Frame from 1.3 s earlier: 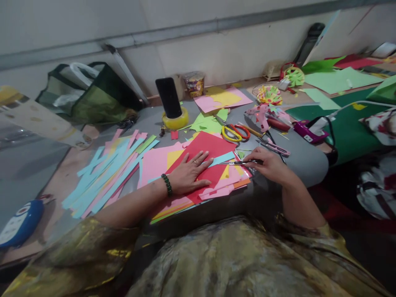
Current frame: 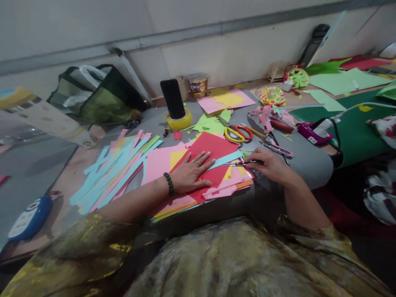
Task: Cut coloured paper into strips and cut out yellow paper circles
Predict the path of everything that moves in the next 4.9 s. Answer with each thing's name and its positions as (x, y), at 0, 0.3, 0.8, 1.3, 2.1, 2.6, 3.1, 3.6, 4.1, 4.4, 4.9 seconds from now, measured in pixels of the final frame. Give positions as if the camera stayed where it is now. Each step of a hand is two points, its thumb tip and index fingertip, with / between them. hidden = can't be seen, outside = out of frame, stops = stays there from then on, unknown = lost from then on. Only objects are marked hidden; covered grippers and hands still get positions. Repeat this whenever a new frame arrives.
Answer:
light blue paper strip: (227, 156) (228, 155) (227, 155) (227, 155) (227, 156) (222, 159) (223, 158) (220, 160) stops
slim craft knife: (244, 163) (245, 157) (242, 158) (236, 160) (231, 166) (233, 165) (228, 168) (226, 168) (221, 172) (213, 176) (207, 179)
right hand: (243, 164)/(241, 165) (244, 158)/(242, 159) (242, 159)/(239, 160) (239, 161)/(237, 162) (233, 166)/(233, 166) (233, 165)/(231, 166) (228, 168)/(225, 169) (224, 168)/(223, 169) (219, 173)/(217, 175) (214, 177)/(211, 178) (204, 181)/(201, 182)

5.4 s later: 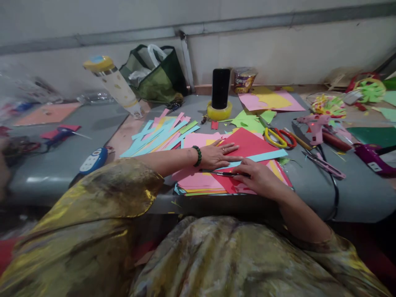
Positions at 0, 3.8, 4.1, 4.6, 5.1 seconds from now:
red paper sheet: (245, 155) (245, 155) (245, 155) (238, 152) (238, 146)
right hand: (235, 175)/(230, 177) (247, 143)/(244, 146) (276, 151)/(260, 144) (247, 169)/(248, 159) (251, 156)/(249, 159)

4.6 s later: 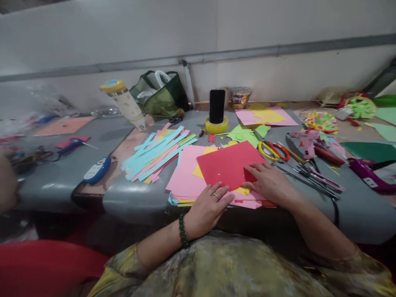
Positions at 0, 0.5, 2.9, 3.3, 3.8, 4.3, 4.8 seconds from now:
red paper sheet: (231, 165) (231, 159) (227, 176) stops
left hand: (224, 208)/(234, 198) (203, 190)/(206, 188) (185, 173)/(183, 162) (206, 210)/(209, 179) (166, 153)/(167, 156) (181, 150)/(176, 147) (204, 166)/(204, 146)
right hand: (241, 182)/(242, 172) (243, 169)/(242, 171) (256, 180)/(266, 177) (243, 185)/(242, 176) (266, 175)/(259, 172) (264, 175)/(258, 178) (243, 175)/(240, 164)

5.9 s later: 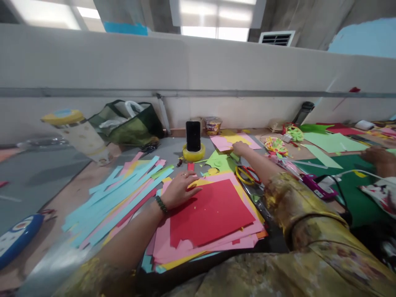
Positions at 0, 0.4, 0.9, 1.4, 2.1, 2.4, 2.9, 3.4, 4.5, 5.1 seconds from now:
yellow paper sheet with traced circles: (235, 140) (233, 143) (233, 155) (215, 211) (215, 205) (217, 203) (223, 208) stops
left hand: (200, 187)/(200, 180) (196, 185)/(199, 182) (211, 191)/(201, 161) (196, 203)/(198, 192) (195, 232)/(198, 219) (190, 238)/(195, 221) (189, 239)/(194, 223) (189, 239)/(194, 222) (189, 243)/(193, 225) (191, 245)/(195, 229)
right hand: (228, 153)/(231, 148) (233, 146)/(236, 146) (215, 142)/(217, 146) unknown

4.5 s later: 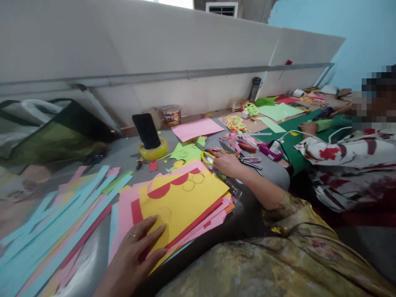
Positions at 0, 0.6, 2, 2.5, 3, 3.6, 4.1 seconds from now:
left hand: (161, 245)/(164, 226) (162, 248)/(166, 229) (163, 253)/(168, 233) (163, 253)/(169, 233) (161, 253)/(170, 232) (171, 246)/(174, 231) (158, 254)/(162, 249)
right hand: (213, 165)/(213, 165) (216, 157)/(212, 159) (200, 143)/(202, 139) unknown

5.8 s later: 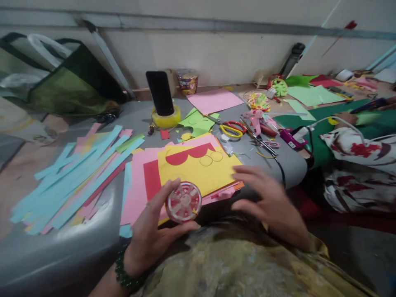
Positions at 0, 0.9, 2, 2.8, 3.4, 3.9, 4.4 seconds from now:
round clear lid with red pattern: (171, 195) (179, 189) (177, 193) (177, 194) (175, 196) (178, 191) (177, 192)
right hand: (255, 187)/(252, 184) (176, 202)/(166, 188) (184, 202)/(169, 190) (184, 203)/(169, 189) (182, 204)/(170, 190) (179, 204)/(169, 192) (270, 143)/(265, 139)

